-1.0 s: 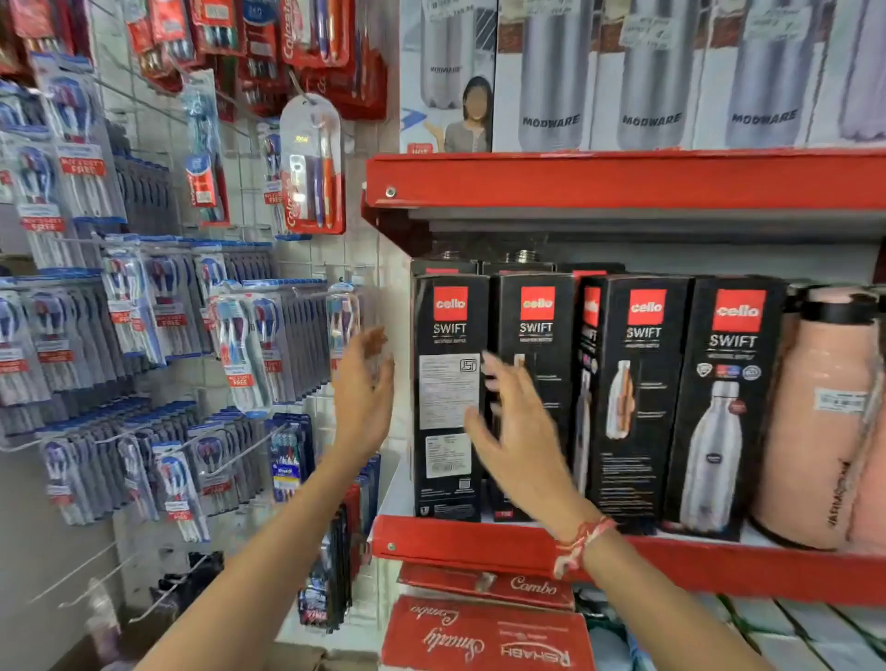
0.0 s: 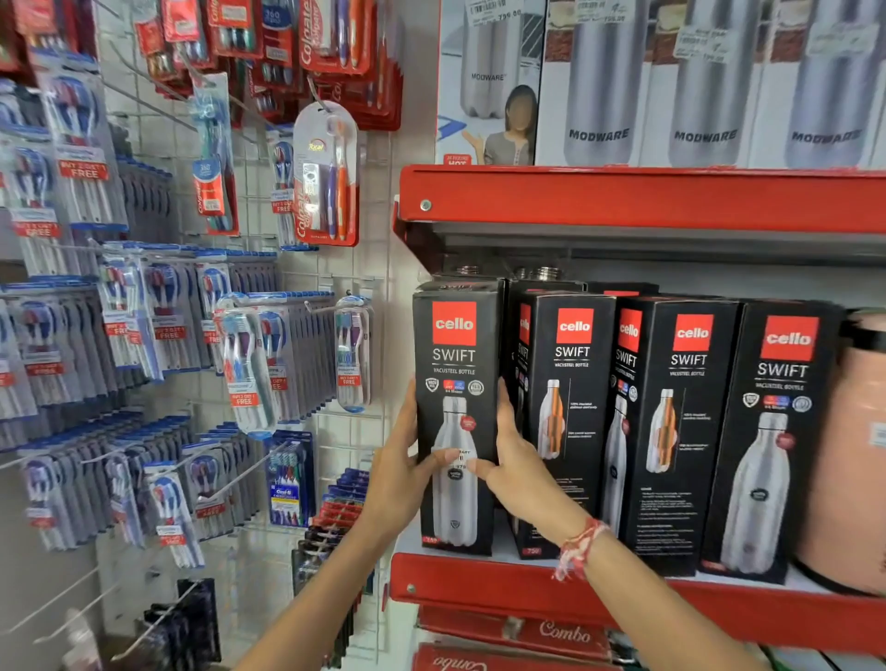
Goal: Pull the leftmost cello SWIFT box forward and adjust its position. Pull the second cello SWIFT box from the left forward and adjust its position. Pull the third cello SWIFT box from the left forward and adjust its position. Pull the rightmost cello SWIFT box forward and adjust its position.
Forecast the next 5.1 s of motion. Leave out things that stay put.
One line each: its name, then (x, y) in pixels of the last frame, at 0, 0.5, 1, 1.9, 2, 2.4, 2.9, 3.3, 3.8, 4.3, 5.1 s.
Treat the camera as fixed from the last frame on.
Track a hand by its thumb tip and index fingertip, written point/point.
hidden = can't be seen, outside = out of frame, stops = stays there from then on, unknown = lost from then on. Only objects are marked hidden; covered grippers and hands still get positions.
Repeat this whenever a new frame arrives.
black cello SWIFT bottle box with price sticker: (458, 418) (479, 423) (479, 423) (479, 423) (479, 423) (479, 423) (479, 423) (479, 423) (479, 423) (470, 421) (467, 425)
black cello SWIFT bottle box: (562, 421) (562, 421) (608, 411) (562, 424) stops
black cello SWIFT bottle box: (670, 433) (670, 433) (670, 433) (670, 433) (670, 433) (673, 431) (698, 406) (667, 413) (666, 427) stops
left hand: (451, 451)/(417, 376) (449, 452)/(416, 392) (518, 433)/(504, 392) (557, 457)/(513, 378) (557, 458)/(511, 380) (570, 447)/(561, 395) (721, 479)/(635, 396) (662, 462)/(619, 386) (625, 461)/(607, 403) (426, 433)/(416, 402) (433, 466)/(439, 432)
right hand: (463, 457)/(501, 373) (519, 464)/(553, 399) (569, 452)/(677, 382) (576, 438)/(599, 367) (590, 435)/(599, 374) (621, 454)/(720, 396) (723, 448)/(779, 340) (683, 430)/(711, 352) (693, 441)/(720, 371) (475, 458)/(507, 408) (535, 468)/(520, 444)

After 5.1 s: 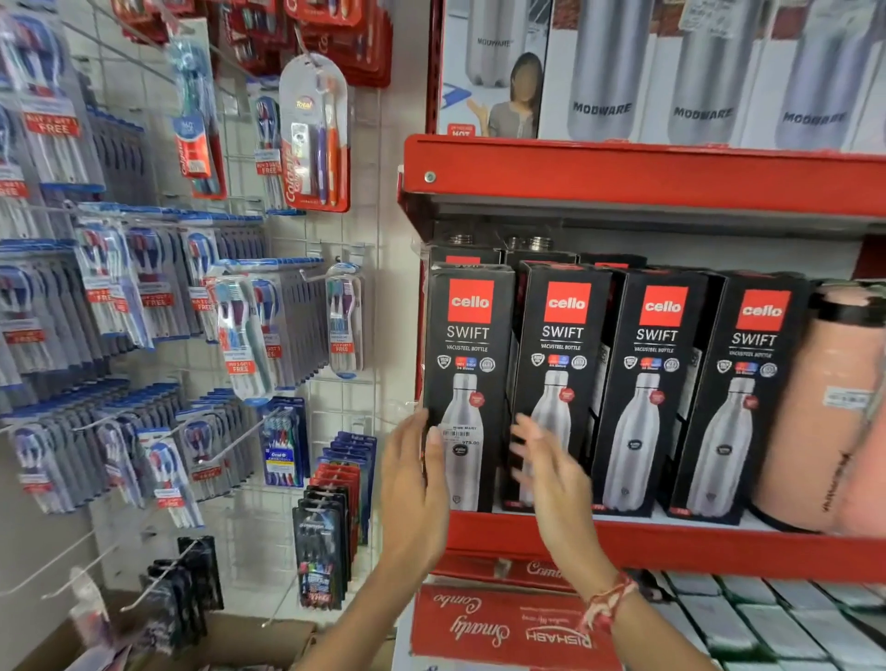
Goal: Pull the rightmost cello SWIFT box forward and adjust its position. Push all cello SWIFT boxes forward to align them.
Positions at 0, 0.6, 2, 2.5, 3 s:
black cello SWIFT bottle box: (738, 398) (738, 398) (738, 398) (732, 397) (720, 397)
left hand: (438, 429)/(442, 398) (532, 449)/(517, 437) (630, 472)/(587, 467) (725, 479)/(694, 464) (751, 454)/(736, 487)
right hand: (530, 429)/(516, 408) (574, 458)/(586, 420) (681, 478)/(658, 467) (771, 484)/(754, 464) (766, 457)/(743, 448)

